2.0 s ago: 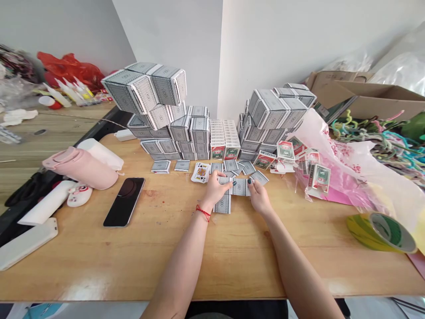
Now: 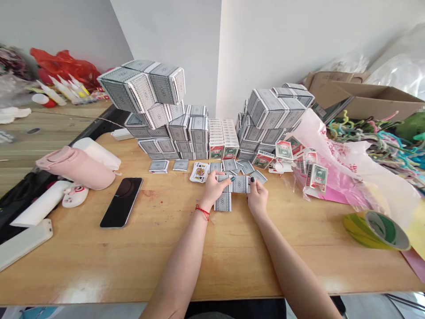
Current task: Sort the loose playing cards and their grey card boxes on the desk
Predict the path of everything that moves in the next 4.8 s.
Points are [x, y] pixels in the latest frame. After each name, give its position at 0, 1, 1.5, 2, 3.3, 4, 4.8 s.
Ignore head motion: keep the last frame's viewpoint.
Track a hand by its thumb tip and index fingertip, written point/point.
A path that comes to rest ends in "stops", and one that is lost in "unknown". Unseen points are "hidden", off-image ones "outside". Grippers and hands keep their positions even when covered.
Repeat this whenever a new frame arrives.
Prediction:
interlocked grey playing-card assembly: [232, 189] [232, 187] [230, 188] [231, 188] [239, 205] [238, 175] [240, 176]
left hand: [231, 180]/[224, 176] [229, 177]/[222, 174] [231, 182]/[223, 174] [231, 181]/[224, 174] [234, 183]/[236, 180] [218, 172]/[216, 170] [220, 172]/[222, 166]
right hand: [254, 179]/[246, 184] [252, 178]/[250, 188] [247, 180]/[248, 188] [247, 180]/[248, 187] [243, 185]/[242, 183] [242, 186]/[239, 178] [246, 182]/[244, 178]

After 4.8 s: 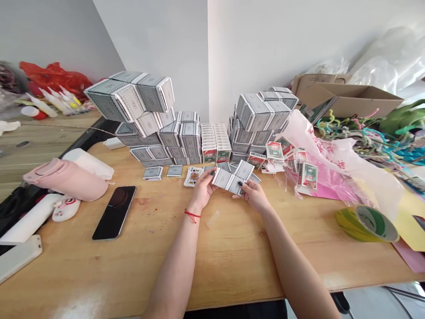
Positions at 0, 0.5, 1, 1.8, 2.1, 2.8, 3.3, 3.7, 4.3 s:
interlocked grey playing-card assembly: [233, 178] [232, 182] [235, 181] [233, 178] [235, 177] [238, 171] [236, 171] [238, 171] [233, 173]
playing card with black-suit court figure: [193, 176] [193, 176] [193, 176] [193, 176] [193, 176] [195, 172] [195, 172] [200, 170] hidden
left hand: [213, 175]/[215, 170] [218, 180]/[218, 182] [220, 178]/[217, 188] [221, 177]/[217, 191] [220, 176]/[218, 188] [204, 175]/[202, 171] [197, 176]/[198, 170] [203, 176]/[207, 173] [230, 190]/[230, 185]
right hand: [239, 184]/[238, 180] [239, 186]/[237, 185] [243, 179]/[242, 184] [243, 179]/[242, 185] [243, 178]/[245, 187] [245, 176]/[246, 184] [244, 176]/[245, 184] [246, 176]/[243, 183] [241, 179]/[237, 183]

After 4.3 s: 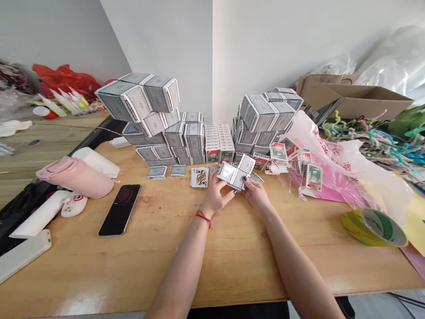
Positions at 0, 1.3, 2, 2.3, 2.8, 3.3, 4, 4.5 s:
interlocked grey playing-card assembly: [236, 174] [214, 176] [216, 177] [217, 179] [219, 181] [222, 182] [225, 183] [227, 185]
playing card with black-suit court figure: hidden [249, 177] [247, 180] [245, 182] [245, 184] [245, 185] [245, 186] hidden
left hand: [233, 190]/[234, 186] [205, 170]/[207, 173] [207, 171]/[208, 171] [208, 172]/[209, 171] [210, 173]/[212, 174] [213, 173]/[215, 173] [219, 176]/[216, 176] [231, 184]/[222, 174]
right hand: [244, 179]/[240, 183] [255, 178]/[258, 177] [253, 179]/[255, 177] [253, 180]/[252, 177] [251, 181]/[251, 179] [251, 181]/[251, 181] [243, 183]/[247, 187] [242, 183]/[245, 185]

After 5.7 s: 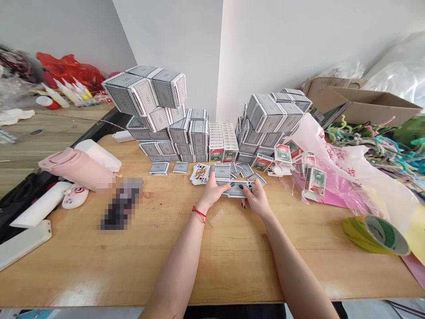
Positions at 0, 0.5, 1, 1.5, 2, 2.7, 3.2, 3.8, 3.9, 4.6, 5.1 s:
left hand: [232, 184]/[224, 174] [231, 182]/[223, 172] [232, 184]/[222, 174] [231, 183]/[232, 185] [223, 179]/[224, 168] [228, 186]/[227, 171] [229, 187]/[228, 173] [230, 189]/[230, 174] [229, 189]/[229, 175] [226, 188]/[225, 175] [226, 189]/[224, 176]
right hand: [242, 187]/[248, 186] [248, 183]/[251, 186] [246, 183]/[248, 188] [264, 177]/[252, 176] [255, 182]/[258, 172] [252, 184]/[251, 174] [250, 185]/[251, 181] [251, 187]/[260, 189] [251, 187]/[261, 189] [251, 186]/[255, 189] [248, 186]/[252, 189]

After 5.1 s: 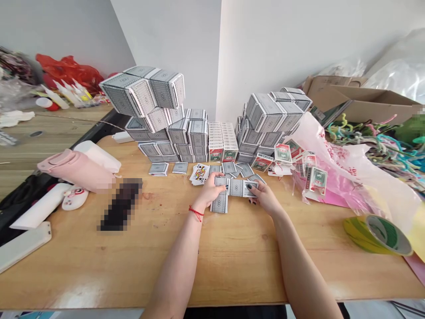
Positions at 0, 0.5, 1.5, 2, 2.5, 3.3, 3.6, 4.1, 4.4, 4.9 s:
left hand: [226, 189]/[224, 176] [227, 189]/[226, 178] [231, 188]/[227, 179] [229, 189]/[226, 179] [231, 190]/[226, 179] [233, 190]/[226, 180] [230, 189]/[225, 180] [229, 189]/[224, 180] [229, 190]/[225, 180] [235, 190]/[227, 179]

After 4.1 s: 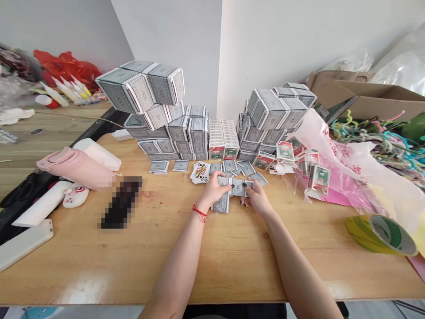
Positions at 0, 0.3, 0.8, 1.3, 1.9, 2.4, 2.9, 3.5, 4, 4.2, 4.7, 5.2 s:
interlocked grey playing-card assembly: [230, 191] [229, 192] [232, 191] [232, 191] [232, 190] [232, 191] [234, 187] [235, 177] [230, 182] stops
left hand: [230, 188]/[225, 178] [230, 188]/[225, 179] [236, 189]/[228, 177] [236, 186]/[227, 177] [236, 186]/[227, 177] [237, 187]/[228, 177] [234, 183]/[227, 171] [220, 171]/[230, 170] [230, 184]/[229, 175] [236, 187]/[233, 179] stops
right hand: [243, 184]/[246, 184] [242, 184]/[246, 185] [244, 184]/[247, 184] [250, 181]/[250, 191] [249, 181]/[249, 194] [250, 180]/[249, 192] [251, 179]/[249, 188] [250, 189]/[245, 186] [250, 183]/[251, 182] stops

